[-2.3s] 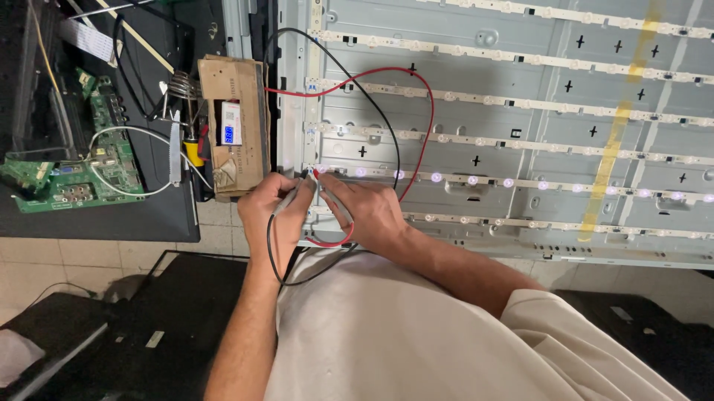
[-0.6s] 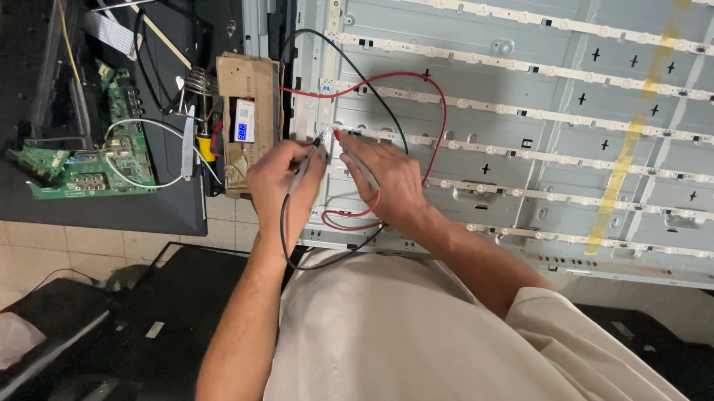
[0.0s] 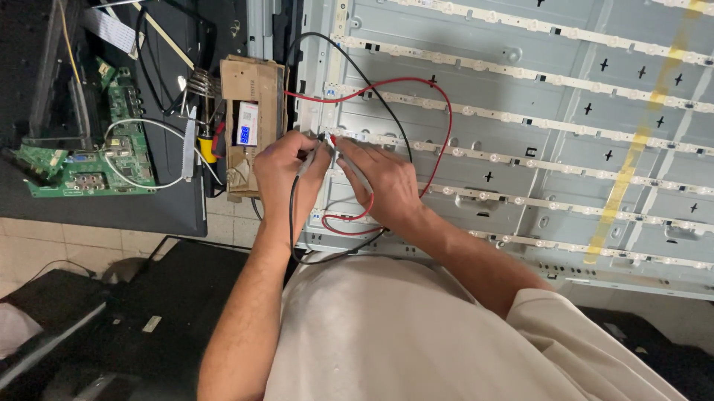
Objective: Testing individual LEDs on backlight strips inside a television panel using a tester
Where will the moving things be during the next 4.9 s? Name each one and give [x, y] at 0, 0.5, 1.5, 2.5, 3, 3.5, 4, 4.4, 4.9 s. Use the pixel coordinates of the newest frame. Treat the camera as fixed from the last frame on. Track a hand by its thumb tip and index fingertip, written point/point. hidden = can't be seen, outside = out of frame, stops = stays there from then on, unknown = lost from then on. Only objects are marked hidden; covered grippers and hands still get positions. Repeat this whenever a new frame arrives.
gray test probe with black lead: [309, 158] [309, 157] [310, 156] [316, 110] [319, 108] [320, 108] [326, 100] stops
gray test probe with red tip and lead: [351, 164] [349, 161] [350, 161] [364, 110] [361, 113] [361, 113] [355, 111] [358, 113] [361, 114]
left hand: [321, 146]/[320, 147] [322, 145]/[319, 148] [322, 146]/[319, 147] [324, 96]/[323, 99] [329, 97]/[328, 100] [332, 100]/[325, 103] [326, 109]/[317, 115] [329, 97]/[325, 106] [328, 98]/[324, 104]
right hand: [338, 160]/[332, 144] [337, 159]/[333, 144] [338, 159]/[334, 143] [346, 104]/[342, 89] [346, 109]/[342, 95] stops

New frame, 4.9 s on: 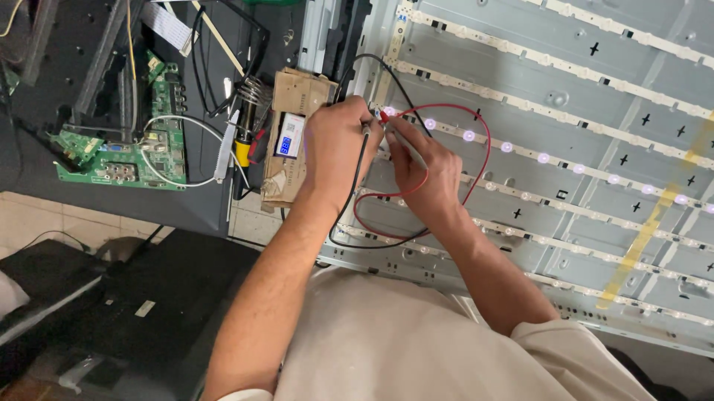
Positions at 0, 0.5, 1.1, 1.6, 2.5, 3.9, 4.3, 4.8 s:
gray test probe with black lead: [367, 126] [368, 106] [378, 76] [384, 81] [393, 78] [392, 77] [391, 77] [368, 79]
gray test probe with red tip and lead: [404, 141] [429, 116] [426, 93] [420, 94] [419, 93] [415, 98] [416, 99] [403, 106]
left hand: [373, 122]/[368, 127] [387, 89]/[378, 91] [384, 70]/[382, 77] [381, 79]/[380, 80] [382, 90]/[376, 87] [376, 87]/[374, 85] [378, 81]/[375, 86] [382, 81]/[378, 73]
right hand: [388, 136]/[388, 121] [417, 105]/[412, 86] [416, 88]/[407, 71] [410, 89]/[405, 76] [411, 91]/[399, 76] [407, 95]/[403, 79] [408, 95]/[402, 78] [405, 101]/[404, 76]

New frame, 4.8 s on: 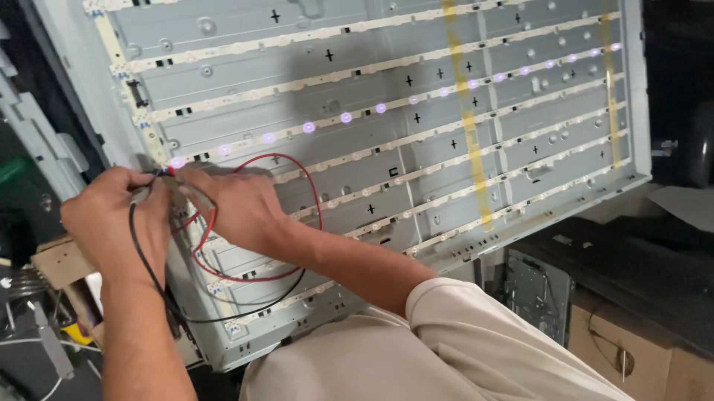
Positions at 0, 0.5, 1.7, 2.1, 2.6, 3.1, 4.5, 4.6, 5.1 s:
gray test probe with black lead: [143, 190] [140, 190] [149, 186] [154, 180] [161, 176] [161, 175] [133, 138] [136, 136] [148, 133]
gray test probe with red tip and lead: [192, 194] [195, 190] [199, 184] [198, 184] [195, 180] [197, 179] [168, 134] stops
left hand: [157, 185]/[153, 178] [156, 180]/[150, 176] [157, 180]/[153, 178] [153, 179]/[155, 177] [156, 180]/[157, 188] [161, 177]/[160, 188] [131, 140]/[130, 154] [135, 142]/[130, 154] [147, 140]/[138, 147]
right hand: [184, 192]/[177, 167] [188, 191]/[186, 171] [188, 188]/[178, 167] [185, 182]/[178, 170] [184, 183]/[176, 173] [183, 183]/[176, 175] [152, 138]/[135, 131] [155, 138]/[138, 131] [161, 138]/[149, 131]

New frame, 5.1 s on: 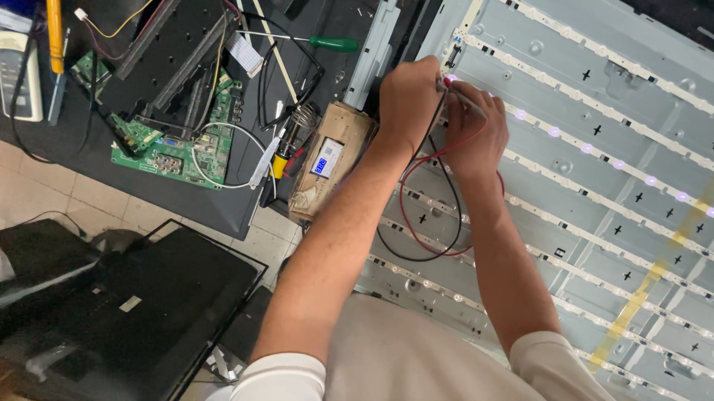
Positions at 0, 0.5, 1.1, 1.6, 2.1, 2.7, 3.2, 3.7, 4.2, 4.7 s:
gray test probe with black lead: [441, 86] [442, 83] [442, 83] [444, 49] [454, 45] [459, 40] [467, 48] [472, 44] [471, 41] [448, 23]
gray test probe with red tip and lead: [466, 99] [465, 97] [466, 98] [498, 62] [492, 59] stops
left hand: [433, 90]/[425, 90] [427, 85]/[420, 88] [431, 86]/[423, 91] [456, 41]/[450, 55] [450, 43]/[446, 51] [454, 43]/[445, 52] [459, 46]/[454, 47] [462, 52]/[455, 51] [458, 49]/[452, 51] [460, 28]/[451, 38]
right hand: [457, 97]/[451, 86] [457, 97]/[452, 85] [457, 97]/[452, 86] [487, 60]/[485, 46] [481, 56]/[475, 43] [481, 52]/[473, 44] [477, 54]/[472, 47] [481, 61]/[469, 53] [481, 58]/[469, 51] [479, 54]/[473, 48]

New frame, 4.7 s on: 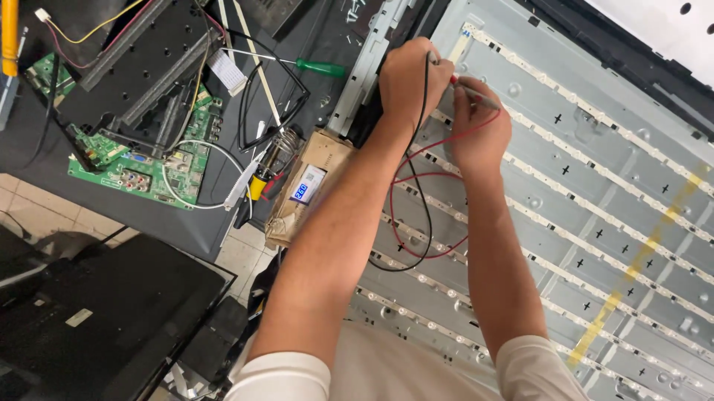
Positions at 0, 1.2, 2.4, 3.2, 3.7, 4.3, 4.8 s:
gray test probe with black lead: [433, 59] [451, 61] [455, 13] [474, 20] [474, 17] [476, 17] [400, 145]
gray test probe with red tip and lead: [476, 95] [484, 97] [507, 49] [513, 51] [516, 48] [518, 49] [474, 159]
left hand: [445, 65]/[435, 73] [445, 69]/[439, 73] [464, 21]/[455, 30] [461, 28]/[460, 30] [460, 33]/[466, 32] [463, 30]/[467, 30] [429, 150]/[422, 144]
right hand: [462, 92]/[456, 86] [466, 97]/[460, 84] [489, 44]/[482, 40] [485, 45]/[483, 44] [485, 44]/[483, 47] [488, 45]/[486, 45] [453, 152]/[447, 142]

